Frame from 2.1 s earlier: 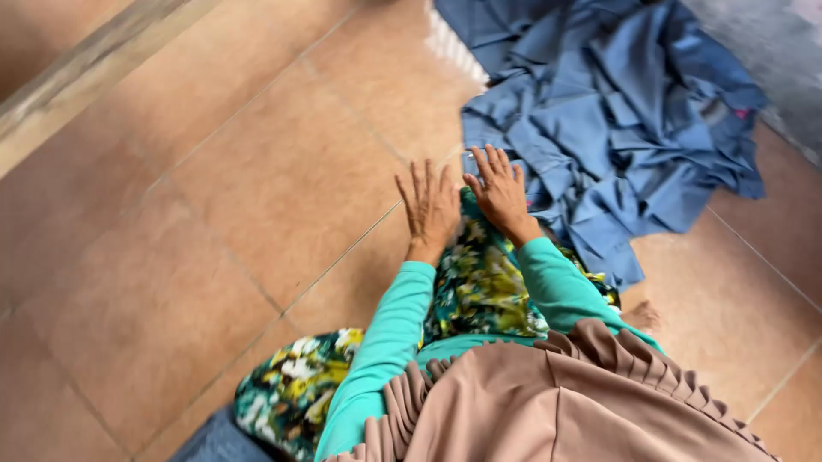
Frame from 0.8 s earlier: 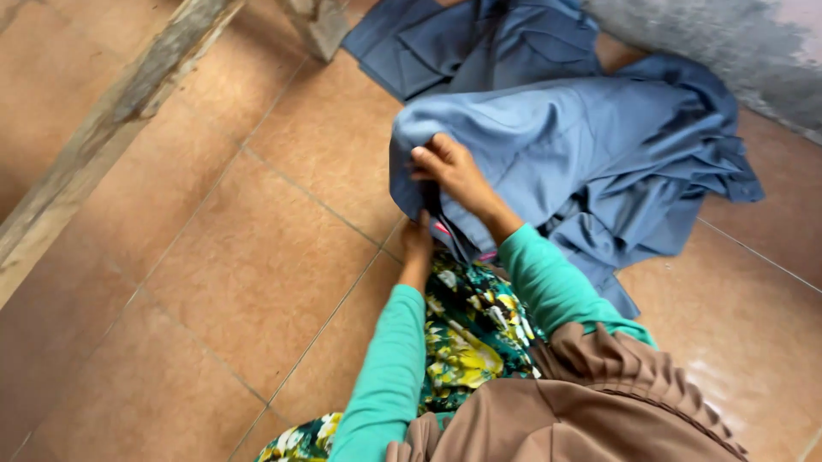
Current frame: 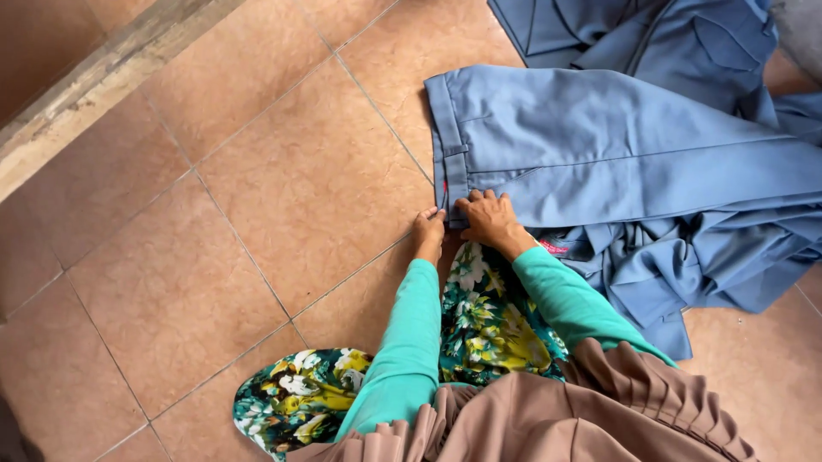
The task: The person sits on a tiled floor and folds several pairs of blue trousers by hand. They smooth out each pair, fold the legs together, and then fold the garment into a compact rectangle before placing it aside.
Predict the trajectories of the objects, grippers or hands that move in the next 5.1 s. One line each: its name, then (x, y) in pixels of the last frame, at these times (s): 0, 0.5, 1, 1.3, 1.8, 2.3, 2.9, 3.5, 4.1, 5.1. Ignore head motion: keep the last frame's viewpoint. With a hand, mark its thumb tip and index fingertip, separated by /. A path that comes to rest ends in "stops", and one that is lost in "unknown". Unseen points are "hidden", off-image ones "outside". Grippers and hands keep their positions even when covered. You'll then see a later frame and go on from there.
blue trousers: (642, 154) (629, 154) (544, 181) (482, 184) (470, 191) (357, 240) (339, 252) (263, 307) (248, 315) (231, 337)
left hand: (446, 208)/(439, 208) (448, 206)/(445, 202) (353, 251)/(349, 246) (302, 292)/(301, 291) (322, 281)/(339, 287) (216, 358)/(226, 368) (286, 302)/(310, 302) (193, 386)/(220, 367) (240, 328)/(261, 326) (189, 358)/(201, 353)
right hand: (461, 238)/(459, 205) (456, 225)/(454, 200) (387, 257)/(367, 236) (364, 284)/(343, 270) (356, 291)/(338, 277) (357, 302)/(340, 295) (320, 311)/(313, 307) (375, 287)/(359, 278) (355, 287)/(323, 297) (346, 275)/(351, 275)

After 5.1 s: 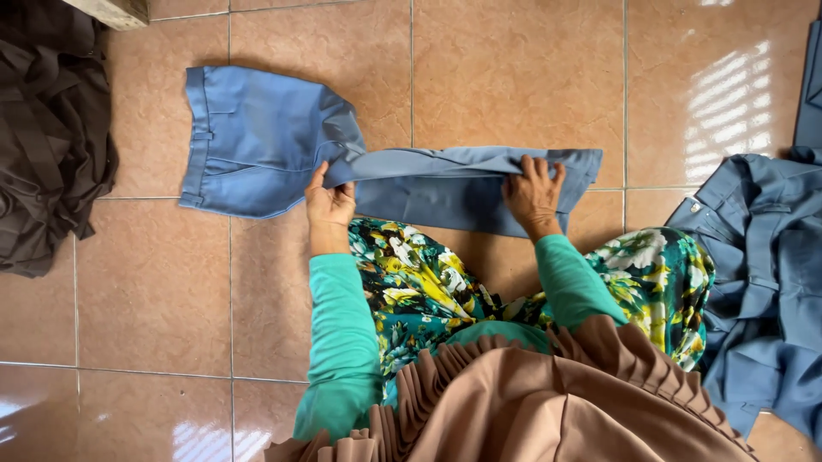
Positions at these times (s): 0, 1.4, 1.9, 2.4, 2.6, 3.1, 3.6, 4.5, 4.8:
blue trousers: (360, 167) (389, 147) (381, 145) (384, 142) (383, 147) (381, 146) (416, 137) (449, 136) (406, 140)
left hand: (322, 159)/(330, 163) (375, 179)/(351, 164) (436, 198)/(422, 172) (421, 181)/(404, 169) (420, 192)/(405, 172) (421, 194)/(402, 171) (435, 189)/(421, 163) (478, 180)/(482, 176) (400, 154)/(405, 172)
right hand: (508, 181)/(515, 183) (581, 191)/(621, 177) (569, 182)/(586, 182) (584, 138)/(592, 143) (588, 173)/(603, 175) (564, 183)/(591, 181) (643, 178)/(663, 170) (630, 64)/(659, 30) (509, 150)/(517, 128)

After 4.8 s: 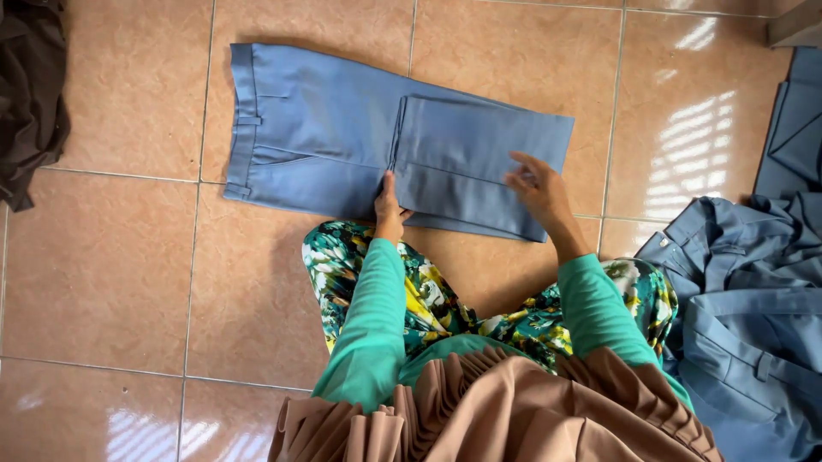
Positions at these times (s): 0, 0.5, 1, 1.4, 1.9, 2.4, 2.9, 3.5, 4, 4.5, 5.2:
blue trousers: (398, 151) (398, 146) (505, 172) (497, 156) (483, 154) (488, 165) (421, 179) (508, 165) (483, 180) (350, 194) (229, 253)
left hand: (390, 165)/(393, 182) (392, 201)/(383, 178) (503, 234)/(501, 204) (405, 173)/(420, 178) (402, 184)/(395, 166) (431, 212)/(419, 203) (430, 197)/(409, 174) (490, 236)/(463, 255) (466, 234)/(435, 207) (297, 228)/(280, 222) (260, 334)/(246, 338)
right hand: (502, 176)/(512, 154) (536, 203)/(553, 189) (674, 206)/(679, 198) (492, 183)/(498, 155) (504, 241)/(516, 209) (508, 256)/(528, 210) (481, 255)/(485, 229) (510, 241)/(498, 240) (542, 213)/(539, 229) (427, 133)/(434, 128) (298, 192)/(304, 169)

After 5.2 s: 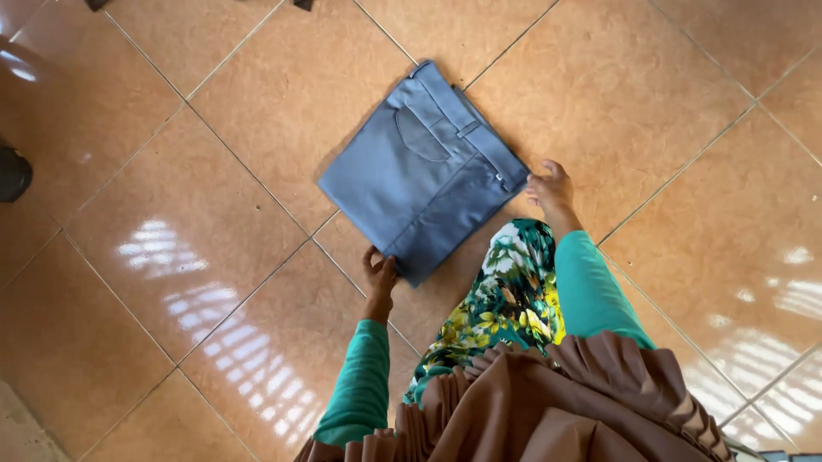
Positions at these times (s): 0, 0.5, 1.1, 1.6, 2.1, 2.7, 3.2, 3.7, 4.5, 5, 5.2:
left hand: (393, 256)/(373, 248) (395, 254)/(378, 247) (392, 248)/(376, 248) (395, 254)/(378, 251) (384, 237)/(355, 233) (466, 176)/(444, 149) (584, 199)/(573, 164) (655, 261)/(653, 221) outside outside outside
right hand: (527, 176)/(543, 162) (510, 170)/(526, 167) (505, 166)/(515, 162) (512, 177)/(527, 172) (509, 172)/(523, 159) (494, 178)/(513, 144) (609, 221)/(639, 204) (682, 280)/(713, 271) outside outside outside

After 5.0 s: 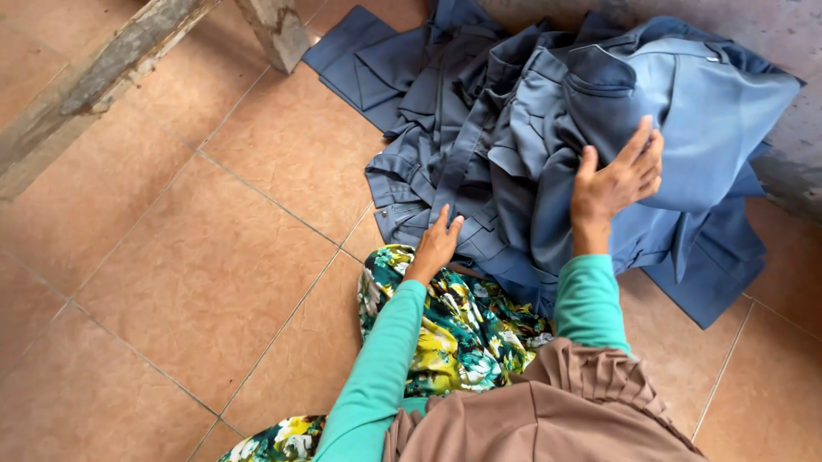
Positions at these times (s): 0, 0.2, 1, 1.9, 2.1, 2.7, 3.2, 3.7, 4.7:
blue trousers: (674, 135) (655, 141) (593, 228) (499, 270) (499, 264) (477, 281) (464, 283) (439, 279) (278, 326)
left hand: (464, 220)/(450, 207) (454, 204)/(452, 193) (464, 235)/(484, 220) (334, 327)/(335, 327) (342, 323)/(333, 318) (315, 288)/(321, 300) (298, 308)/(302, 303) (274, 267)/(272, 273) outside
right hand: (582, 150)/(645, 122) (563, 172)/(577, 139) (477, 277)/(464, 262) (389, 219)/(387, 189) (378, 275)/(381, 240) (355, 233)/(354, 242) (358, 324)/(356, 307) (354, 310)/(330, 281) (278, 381)/(245, 378)

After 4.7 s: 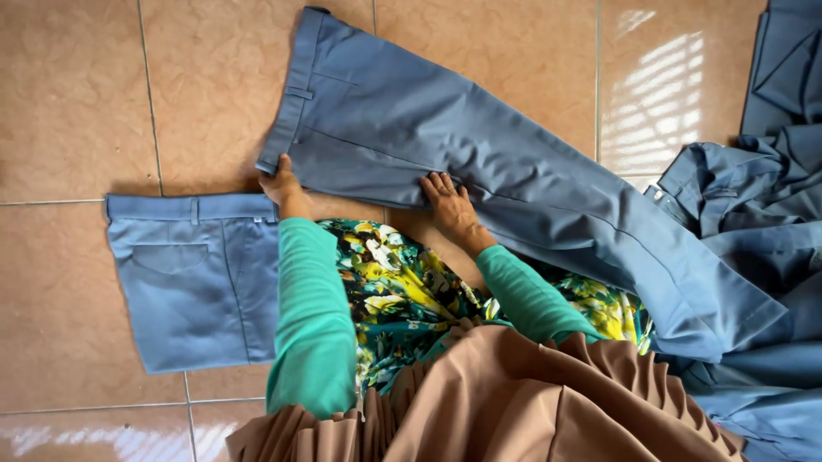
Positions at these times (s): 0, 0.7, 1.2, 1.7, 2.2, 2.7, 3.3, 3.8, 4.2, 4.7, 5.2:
blue trousers: (495, 173) (464, 150) (371, 129) (366, 131) (390, 137) (393, 151) (412, 146) (512, 154) (439, 129) (417, 133) (423, 134)
left hand: (283, 151)/(267, 161) (371, 150)/(357, 154) (261, 172)/(264, 191) (431, 197)/(437, 183) (416, 189)/(412, 183) (428, 220)/(427, 196) (444, 228)/(463, 194) (520, 236)/(554, 206) (431, 156)/(445, 152) (412, 159)/(401, 141) (422, 199)/(419, 176)
right hand: (442, 208)/(423, 177) (493, 230)/(477, 196) (477, 190)/(449, 159) (606, 176)/(614, 156) (633, 176)/(646, 148) (630, 204)/(648, 183) (651, 164)/(644, 162) (813, 129)/(811, 99) (522, 135)/(537, 93) (550, 190)/(569, 169) (570, 187)/(571, 180)

